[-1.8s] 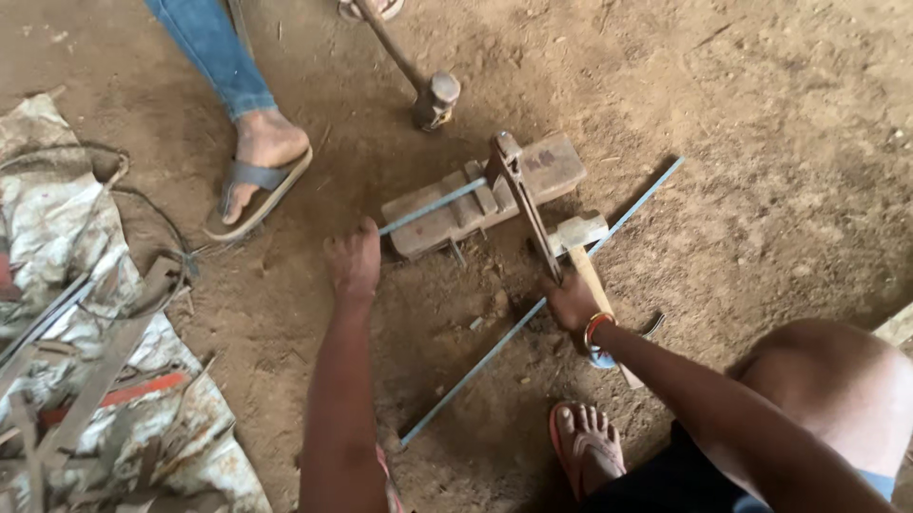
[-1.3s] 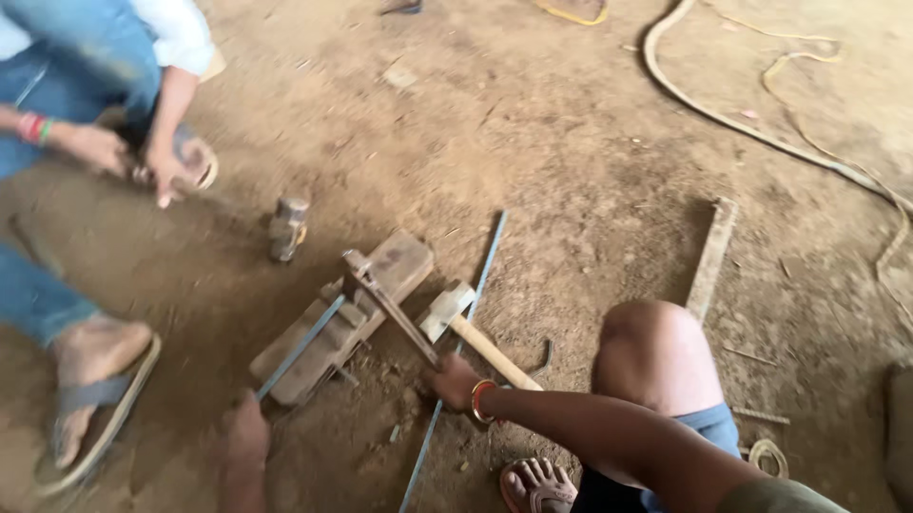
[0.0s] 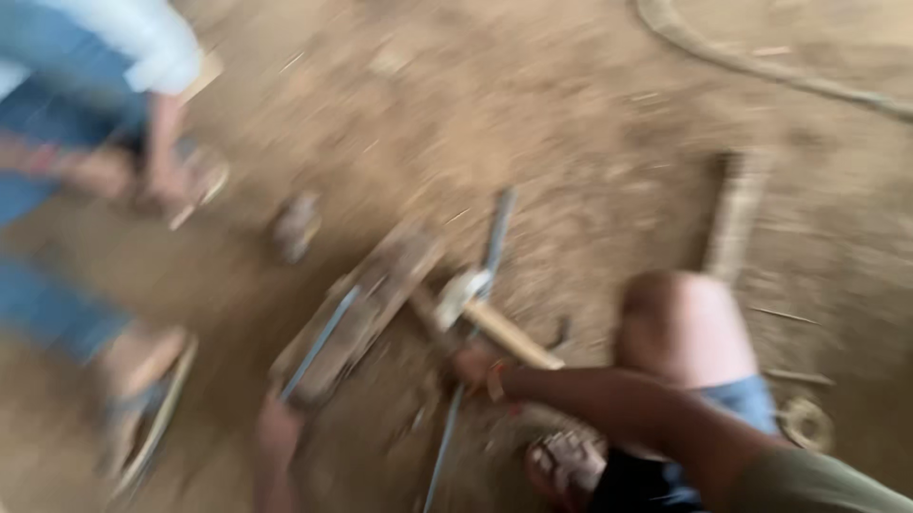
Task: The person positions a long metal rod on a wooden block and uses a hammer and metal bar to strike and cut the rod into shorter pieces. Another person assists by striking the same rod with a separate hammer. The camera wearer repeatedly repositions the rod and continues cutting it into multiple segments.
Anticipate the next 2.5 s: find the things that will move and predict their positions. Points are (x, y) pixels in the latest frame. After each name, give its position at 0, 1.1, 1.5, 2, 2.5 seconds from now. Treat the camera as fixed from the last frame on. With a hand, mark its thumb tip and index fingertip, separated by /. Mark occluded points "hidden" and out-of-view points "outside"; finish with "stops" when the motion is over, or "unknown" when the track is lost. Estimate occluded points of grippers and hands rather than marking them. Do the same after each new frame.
short blue-grey metal rod: (317, 346) (314, 340) (338, 342) (439, 368) (445, 357)
rusty chisel with long metal handle: (421, 306) (508, 275) (494, 281) stops
hammer with pale wooden handle: (496, 326) (496, 326) (489, 324) (491, 320) (486, 310)
left hand: (289, 401)/(278, 374) (287, 398)/(284, 388) (330, 393)/(318, 401) (462, 435)/(438, 427) (450, 417)/(426, 396)
right hand: (446, 353)/(449, 362) (513, 289)/(514, 296) (464, 318)/(468, 295) (503, 341)/(505, 315) (490, 333)/(499, 300)

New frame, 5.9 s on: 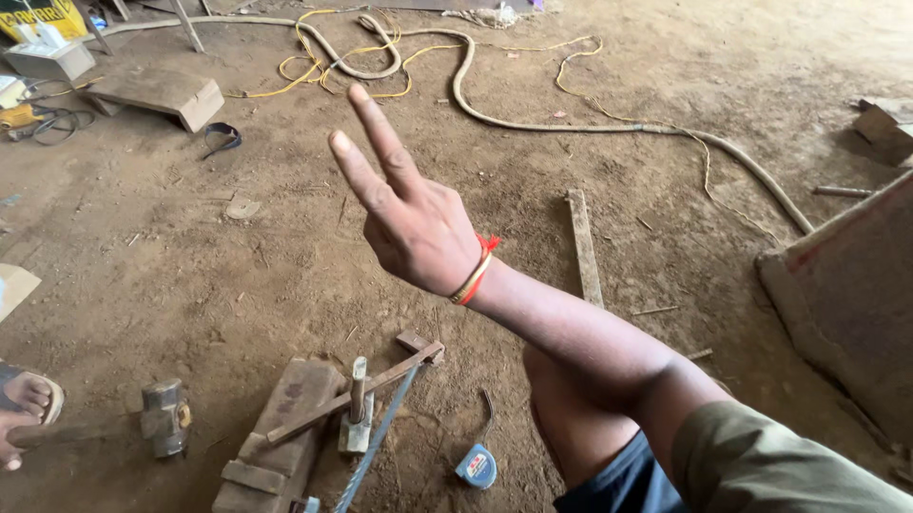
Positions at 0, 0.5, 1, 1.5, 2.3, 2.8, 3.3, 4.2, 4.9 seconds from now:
short blue-grey metal rod: hidden outside (201, 488) (283, 451) (243, 440) outside (230, 510) outside (240, 508)
long blue-grey metal rod: hidden outside (197, 488) (286, 493) (237, 467) (240, 471) (238, 464) (247, 439) (246, 439)
rusty chisel with long metal handle: (364, 388) (364, 388) (364, 388) (364, 388) (364, 388) (364, 388) (364, 388) (317, 475) (316, 472)
right hand: (381, 203)/(342, 148) (373, 268)/(354, 233) (333, 416)/(310, 394) (476, 410)/(459, 403) (381, 439)/(368, 406) (382, 439)/(360, 408) (385, 437)/(361, 408) (374, 425)/(370, 398) (363, 414)/(373, 391)

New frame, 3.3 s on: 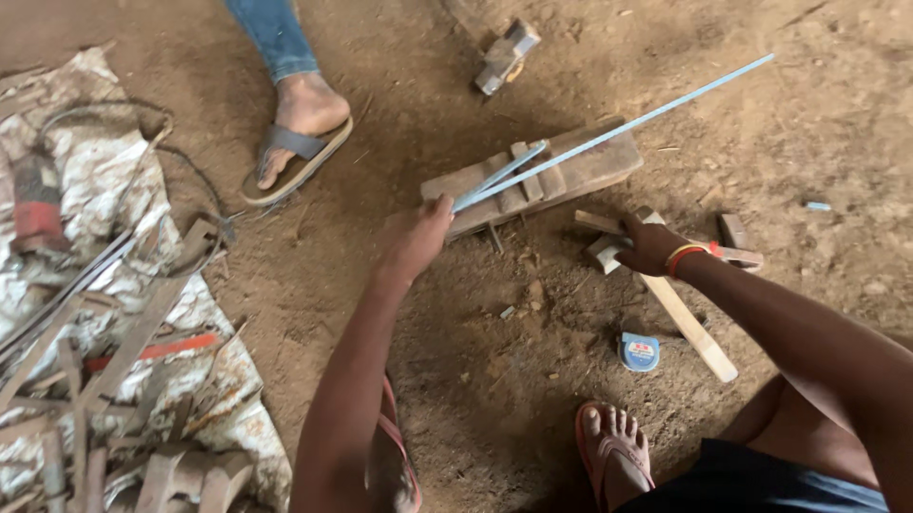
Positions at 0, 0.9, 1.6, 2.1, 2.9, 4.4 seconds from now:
short blue-grey metal rod: (495, 177) (491, 181) (494, 181) (492, 179) (476, 192) (469, 188)
long blue-grey metal rod: (556, 158) (581, 143) (577, 143) (577, 143) (582, 147) (582, 152)
rusty chisel with long metal handle: (678, 242) (649, 229) (647, 225) (647, 226) (695, 248) (587, 202)
left hand: (453, 216)/(443, 210) (462, 191)/(466, 178) (467, 192)/(469, 185) (463, 191)/(466, 182) (448, 202)/(451, 193) (432, 206)/(425, 201)
right hand: (609, 257)/(616, 217) (614, 241)/(627, 218) (617, 223)/(635, 216) (620, 225)/(635, 216) (648, 214)/(650, 221) (587, 265)/(592, 289)

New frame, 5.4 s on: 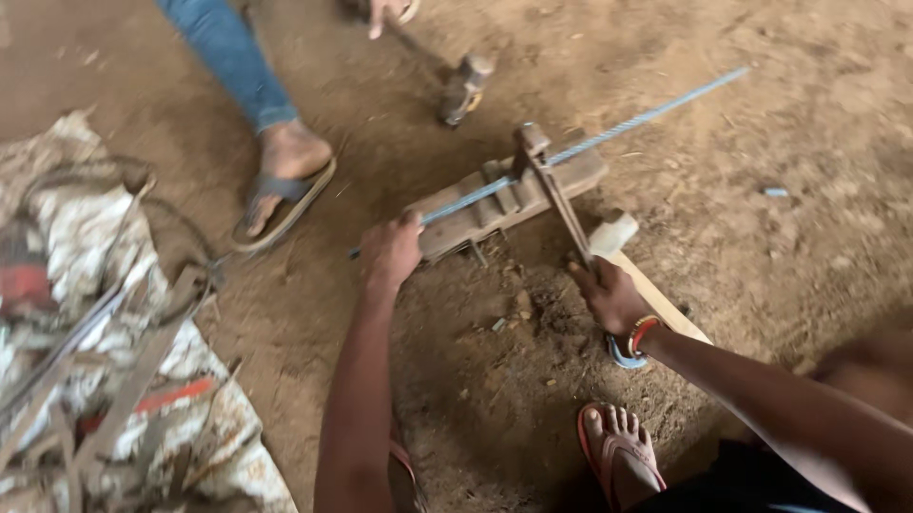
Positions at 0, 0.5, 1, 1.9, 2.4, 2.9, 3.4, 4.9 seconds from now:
short blue-grey metal rod: (448, 209) (483, 202) (467, 200) (437, 211) (430, 219) (408, 235) (430, 224) (412, 212)
long blue-grey metal rod: (553, 160) (554, 162) (551, 162) (543, 166) (541, 167) (523, 170) (538, 166) (536, 164)
rusty chisel with long metal handle: (559, 204) (549, 210) (550, 211) (550, 217) (548, 216) (527, 216) (561, 184) (547, 214)
left hand: (414, 229)/(413, 224) (412, 229)/(410, 224) (411, 226)/(410, 219) (393, 225)/(391, 220) (392, 227)/(391, 219) (371, 245)/(372, 233) (398, 221)/(397, 210) (389, 225)/(389, 219)
right hand: (575, 268)/(585, 289) (561, 268)/(569, 294) (556, 272)/(564, 294) (554, 271)/(568, 297) (554, 272)/(566, 298) (546, 268)/(555, 291) (567, 249)/(576, 275) (552, 268)/(564, 294)

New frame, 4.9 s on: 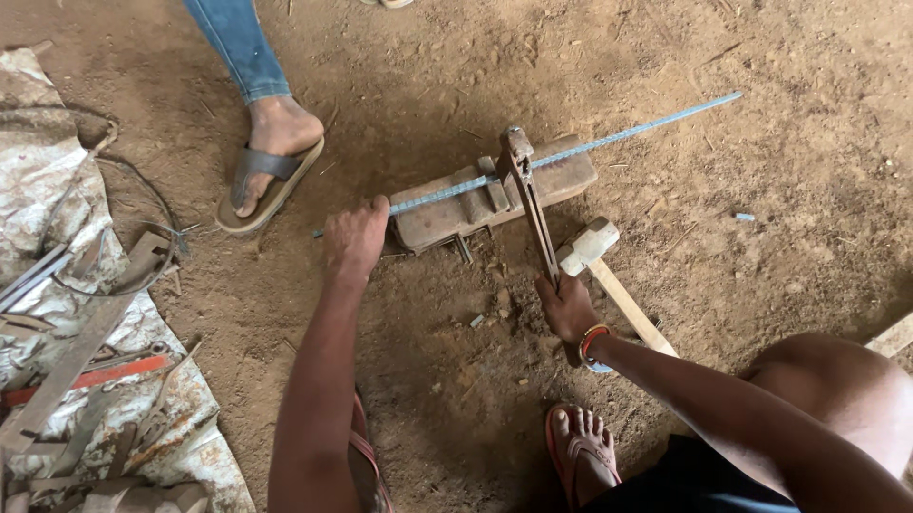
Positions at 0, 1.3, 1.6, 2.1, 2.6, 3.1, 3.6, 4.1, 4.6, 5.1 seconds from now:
short blue-grey metal rod: (428, 200) (441, 207) (455, 193) (442, 186) (416, 201) (416, 201) (412, 212) (412, 216) (429, 216) (425, 304)
rusty chisel with long metal handle: (536, 217) (571, 195) (565, 192) (562, 192) (525, 223) (512, 231) (524, 221) (589, 230) (604, 245) (606, 202)
left hand: (375, 211)/(375, 205) (370, 221)/(369, 212) (374, 218)/(375, 212) (383, 210)/(382, 200) (415, 201)/(413, 167) (439, 198)/(455, 150) (420, 231)/(408, 183) (407, 233)/(413, 215) (409, 227)/(403, 214) (420, 276)/(419, 261)
right hand: (536, 270)/(545, 297) (576, 269)/(580, 299) (569, 265)/(572, 286) (566, 265)/(567, 279) (562, 303)/(557, 280) (560, 291)/(547, 282) (559, 304)/(573, 275) (575, 281)/(585, 309) (583, 271)/(598, 292) (580, 221)/(591, 240)

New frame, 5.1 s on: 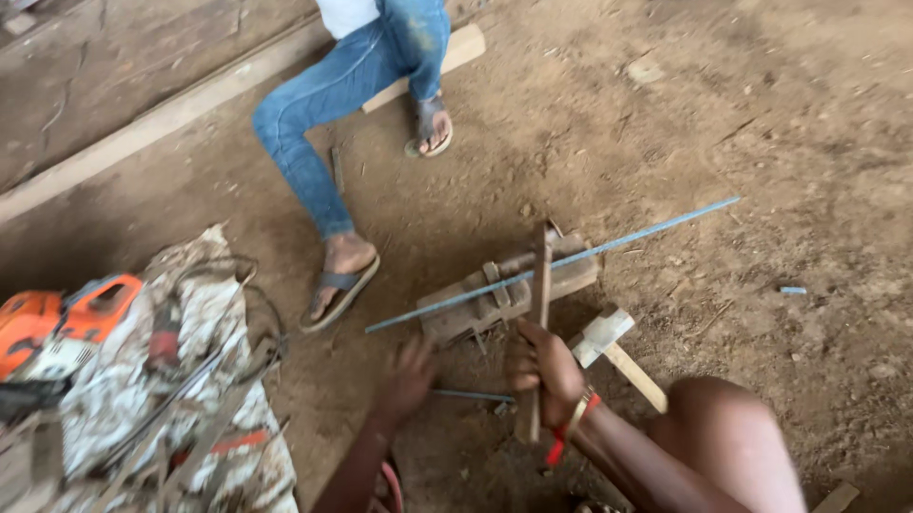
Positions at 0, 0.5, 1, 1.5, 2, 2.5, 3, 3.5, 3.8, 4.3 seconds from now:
rusty chisel with long metal handle: (539, 306) (496, 289) (536, 356) (543, 297) (531, 303) (522, 319) (528, 321) (523, 323) (524, 322) (513, 317)
left hand: (431, 373)/(431, 360) (412, 346)/(399, 320) (397, 337)/(392, 323) (385, 332)/(389, 326) (390, 330)/(390, 330) (390, 334)/(389, 331) stops
right hand: (518, 324)/(529, 340) (491, 323)/(507, 347) (532, 377)/(544, 401) (543, 365)/(550, 386) (532, 358)/(544, 382) (526, 366)/(541, 394) (526, 372)/(539, 391) stops

